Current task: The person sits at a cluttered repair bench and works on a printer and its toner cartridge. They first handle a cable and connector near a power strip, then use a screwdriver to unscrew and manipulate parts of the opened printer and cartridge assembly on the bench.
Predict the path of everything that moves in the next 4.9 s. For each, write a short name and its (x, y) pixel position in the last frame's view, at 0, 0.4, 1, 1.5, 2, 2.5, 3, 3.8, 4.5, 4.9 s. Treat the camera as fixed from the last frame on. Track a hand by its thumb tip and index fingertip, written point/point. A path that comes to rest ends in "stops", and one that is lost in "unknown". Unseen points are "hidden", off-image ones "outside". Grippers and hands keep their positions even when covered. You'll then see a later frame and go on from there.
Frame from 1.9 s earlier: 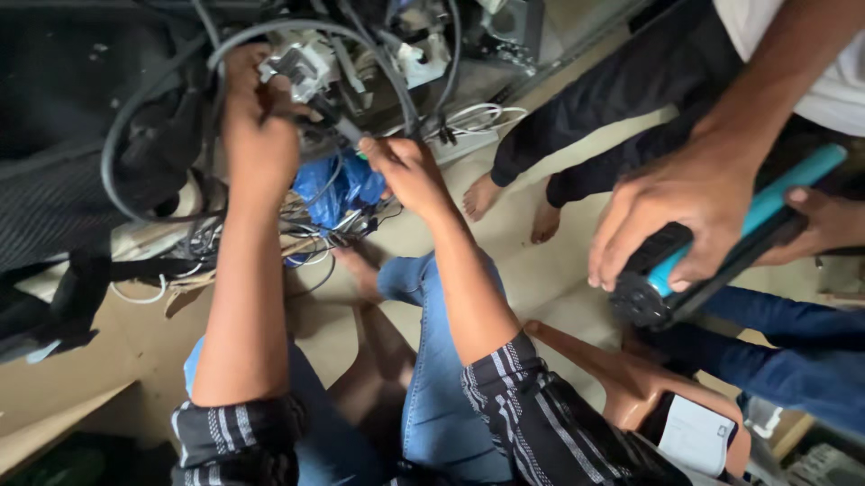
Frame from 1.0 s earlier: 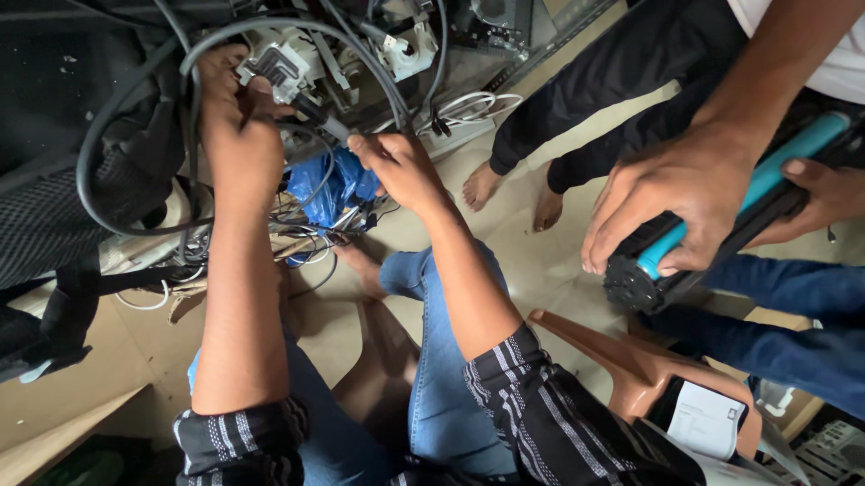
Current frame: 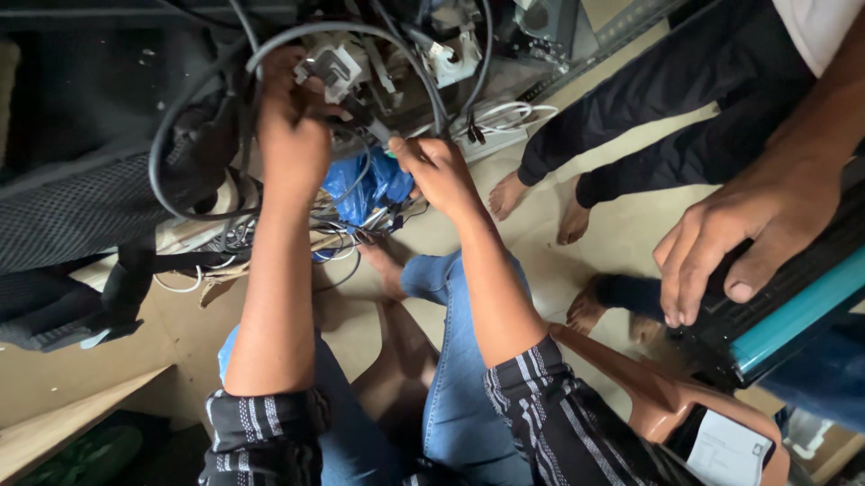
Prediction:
syringe with dark ink: (373, 126) (346, 107) (323, 111) (317, 113) (322, 115) (323, 113) (319, 103) (312, 79) (311, 71) (310, 66)
left hand: (315, 95)/(305, 53) (283, 67)/(268, 23) (243, 62)/(229, 25) (237, 62)/(206, 19) (247, 81)/(230, 36) (246, 75)/(229, 31) (241, 48)/(228, 13) (241, 32)/outside (233, 14)/outside (228, 3)/outside
right hand: (395, 140)/(402, 169) (369, 121)/(381, 157) (345, 129)/(359, 162) (336, 128)/(354, 164) (342, 131)/(360, 166) (341, 128)/(361, 166) (340, 115)/(355, 152) (333, 92)/(353, 133) (332, 85)/(352, 127) (330, 79)/(352, 125)

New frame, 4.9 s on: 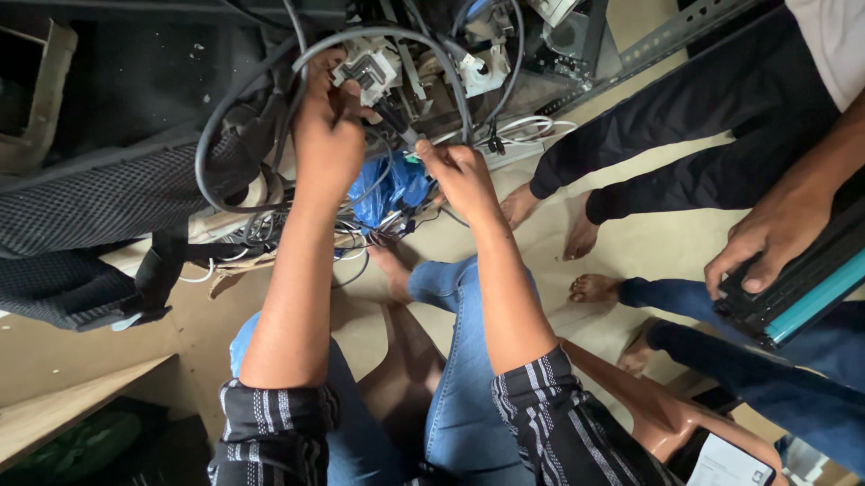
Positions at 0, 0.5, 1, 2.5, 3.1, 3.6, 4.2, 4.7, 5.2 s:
syringe with dark ink: (404, 131) (405, 129) (400, 129) (399, 113) (400, 111) (402, 104) stops
left hand: (354, 86)/(344, 53) (351, 90)/(343, 53) (342, 87)/(329, 43) (342, 64)/(329, 27) (342, 63)/(331, 25) (345, 51)/(333, 14) stops
right hand: (422, 144)/(431, 178) (423, 141)/(429, 172) (416, 141)/(426, 176) (416, 125)/(428, 161) (416, 123)/(428, 160) (419, 113)/(439, 154) (421, 109)/(441, 151) (420, 109)/(444, 154) (421, 110)/(450, 154)

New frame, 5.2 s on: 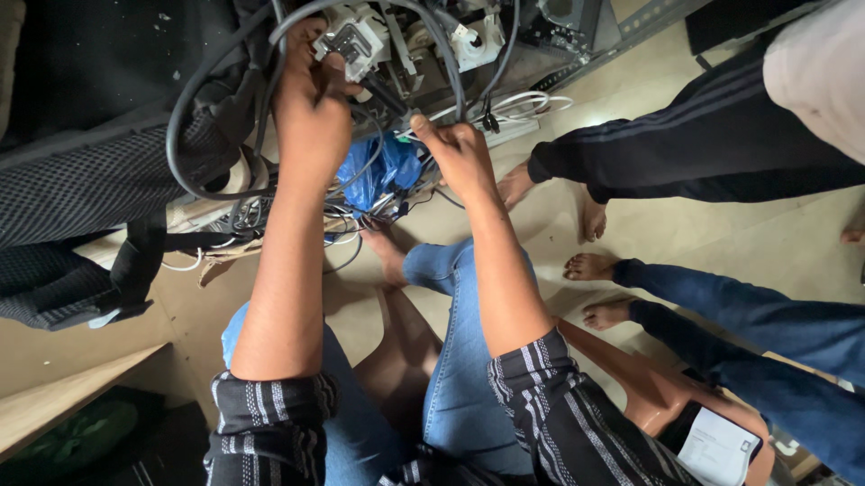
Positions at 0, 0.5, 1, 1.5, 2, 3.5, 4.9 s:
syringe with dark ink: (399, 109) (393, 108) (382, 113) (376, 113) (377, 112) (379, 103) (360, 198)
left hand: (336, 62)/(325, 24) (331, 63)/(319, 30) (329, 67)/(315, 30) (321, 58)/(302, 17) (319, 55)/(301, 18) (320, 41)/(299, 11) (371, 206)/(382, 193)
right hand: (415, 119)/(445, 161) (411, 120)/(438, 160) (403, 130)/(397, 133) (392, 137)/(391, 127) (395, 133)/(392, 131) (396, 125)/(395, 115) (375, 228)/(374, 199)

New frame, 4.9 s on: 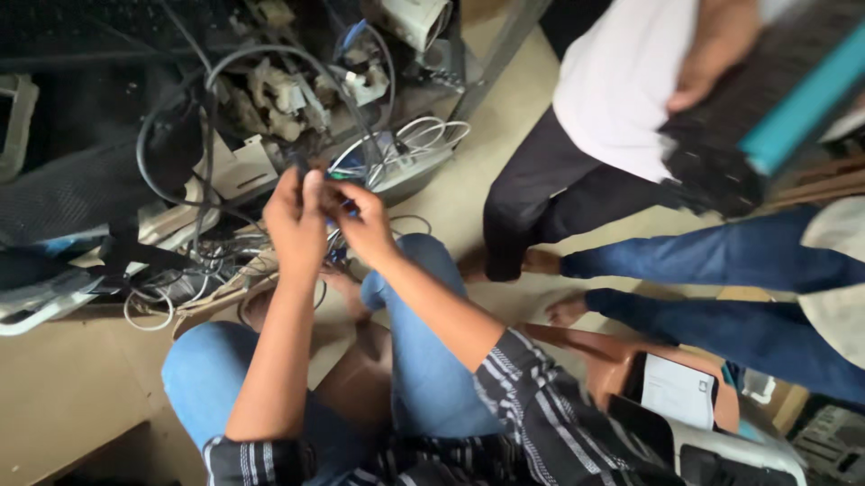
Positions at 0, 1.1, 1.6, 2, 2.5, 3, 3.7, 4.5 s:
syringe with dark ink: (308, 178) (235, 306) stops
left hand: (314, 174)/(322, 170) (248, 308)/(257, 304) (247, 309)/(257, 306) (254, 308)/(261, 305) (251, 309)/(258, 300) stops
right hand: (324, 205)/(320, 183) (729, 157)/(729, 81) (736, 125)/(768, 88) (791, 114)/(816, 114) (762, 106)/(783, 101) (760, 124)/(776, 114) (724, 171)/(730, 152) (679, 182)/(704, 160)

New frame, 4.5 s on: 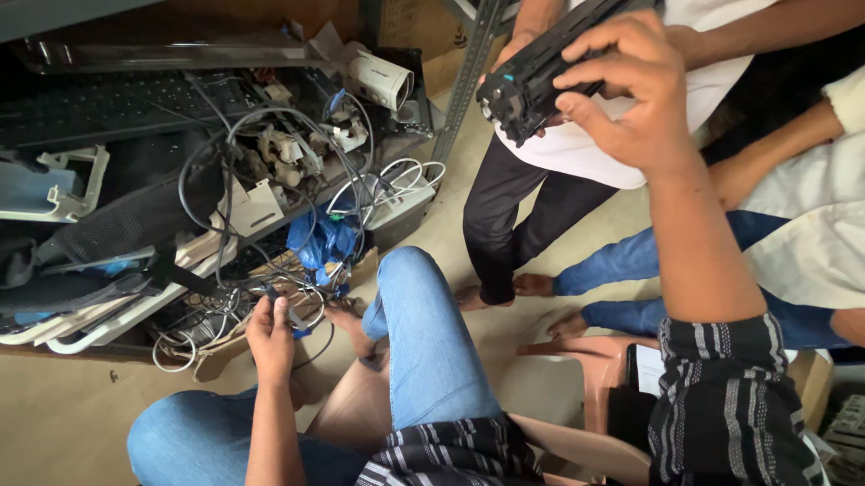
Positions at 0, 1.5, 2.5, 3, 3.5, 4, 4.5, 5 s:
syringe with dark ink: (273, 297) (279, 288) (210, 359) outside outside outside outside outside
left hand: (282, 299)/(287, 294) (288, 294)/(293, 288) (222, 363)/(224, 351) outside outside outside outside outside
right hand: (559, 103)/(561, 79) (603, 113)/(596, 98) (338, 339)/(323, 333) (208, 460)/(204, 469) outside outside outside outside

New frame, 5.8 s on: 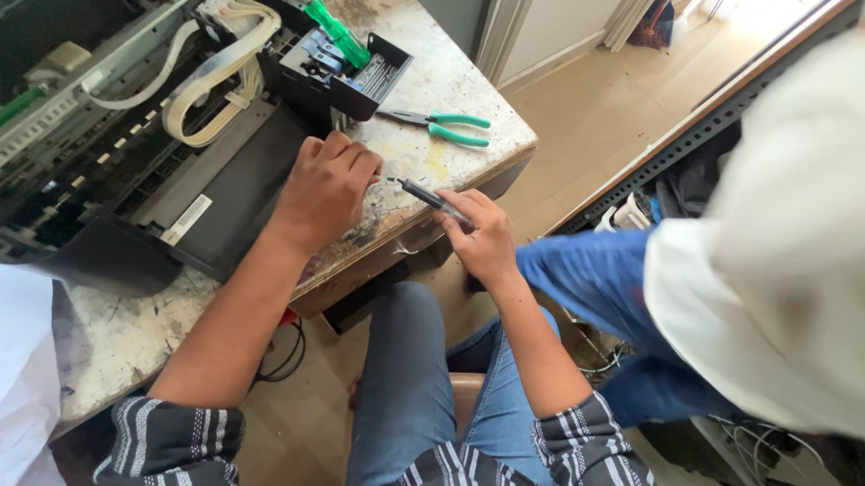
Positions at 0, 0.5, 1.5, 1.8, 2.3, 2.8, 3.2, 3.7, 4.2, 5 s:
syringe with dark ink: (438, 204) (437, 207) (435, 211) (432, 211) (431, 206) (430, 203) (429, 205) (439, 195) (449, 189) outside
left hand: (374, 177)/(372, 174) (375, 181)/(376, 177) (377, 192)/(384, 191) (377, 185)/(388, 186) (386, 184)/(390, 178) (381, 173)/(392, 174) (372, 182)/(391, 176) (375, 165)/(385, 164) (383, 176)/(381, 170) (370, 274)/(371, 261)
right hand: (438, 215)/(438, 191) (436, 219)/(437, 195) (439, 223)/(442, 205) (440, 220)/(437, 209) (446, 213)/(433, 211) (442, 210)/(430, 209) (441, 212)/(430, 213) (461, 215)/(448, 191) (444, 203)/(454, 170) outside

